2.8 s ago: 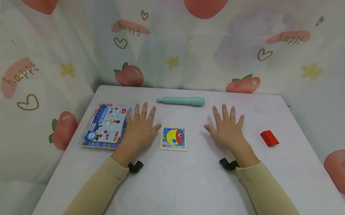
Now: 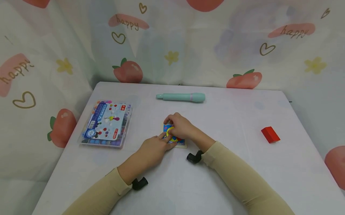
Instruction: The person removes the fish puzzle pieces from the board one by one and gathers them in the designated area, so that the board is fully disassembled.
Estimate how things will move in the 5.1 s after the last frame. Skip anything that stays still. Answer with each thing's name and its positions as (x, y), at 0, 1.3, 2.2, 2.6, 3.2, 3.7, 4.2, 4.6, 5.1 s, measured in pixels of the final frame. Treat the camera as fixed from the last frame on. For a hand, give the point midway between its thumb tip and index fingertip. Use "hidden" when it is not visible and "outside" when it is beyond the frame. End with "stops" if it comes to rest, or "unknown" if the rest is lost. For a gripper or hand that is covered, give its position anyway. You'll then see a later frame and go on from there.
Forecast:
blue and yellow corner puzzle piece: (167, 128) (168, 128) (167, 127) (169, 125) (194, 119) (196, 118) stops
right hand: (173, 128) (173, 126) (173, 125) (176, 122) (200, 115) (202, 115) (202, 114) (202, 115) (200, 113)

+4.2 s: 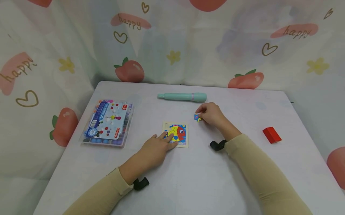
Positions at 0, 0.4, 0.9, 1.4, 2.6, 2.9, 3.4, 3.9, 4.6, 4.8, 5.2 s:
yellow, red and blue edge puzzle piece: (175, 127) (175, 127) (175, 127) (175, 127) (174, 128) (175, 128) (175, 128) (175, 127) (178, 125) (187, 122) (204, 120)
right hand: (203, 114) (203, 114) (201, 113) (180, 125) (178, 128) (179, 128) (180, 126) (179, 125) (186, 123) (194, 120) (212, 118)

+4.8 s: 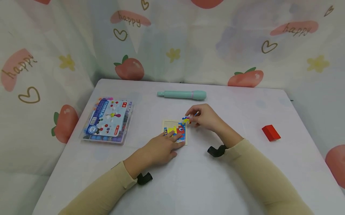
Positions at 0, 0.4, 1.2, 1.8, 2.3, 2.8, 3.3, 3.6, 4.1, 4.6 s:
yellow, red and blue edge puzzle piece: (186, 120) (203, 118) (210, 118) stops
right hand: (194, 118) (211, 116) (216, 116) (216, 115) (214, 113) (191, 122) (185, 128) (186, 128) (186, 128) (186, 126)

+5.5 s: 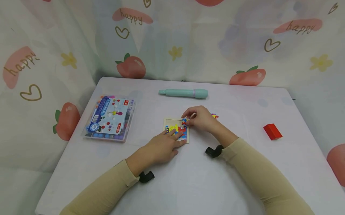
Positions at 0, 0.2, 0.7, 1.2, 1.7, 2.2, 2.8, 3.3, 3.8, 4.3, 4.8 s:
blue and red corner puzzle piece: (185, 122) (192, 120) (222, 117) (227, 118) stops
right hand: (191, 121) (198, 118) (227, 114) (233, 116) (231, 117) (231, 117) (228, 113) (215, 112) (183, 122) (176, 127) (176, 130)

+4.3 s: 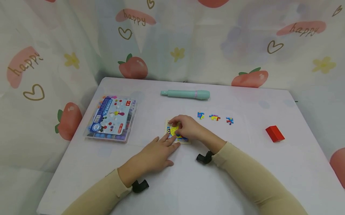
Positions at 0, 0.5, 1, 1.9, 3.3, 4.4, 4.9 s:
fish tail puzzle piece: (170, 129) (170, 130) (170, 129) (172, 128) (201, 126) hidden hidden
right hand: (178, 128) (177, 131) (177, 129) (179, 127) (207, 124) (188, 124) (182, 129)

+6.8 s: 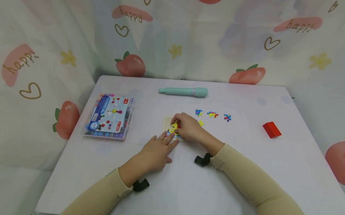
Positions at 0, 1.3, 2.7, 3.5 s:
yellow fish body puzzle piece: (175, 127) (177, 126) (213, 126) (213, 126)
right hand: (179, 128) (181, 125) (218, 124) (217, 120)

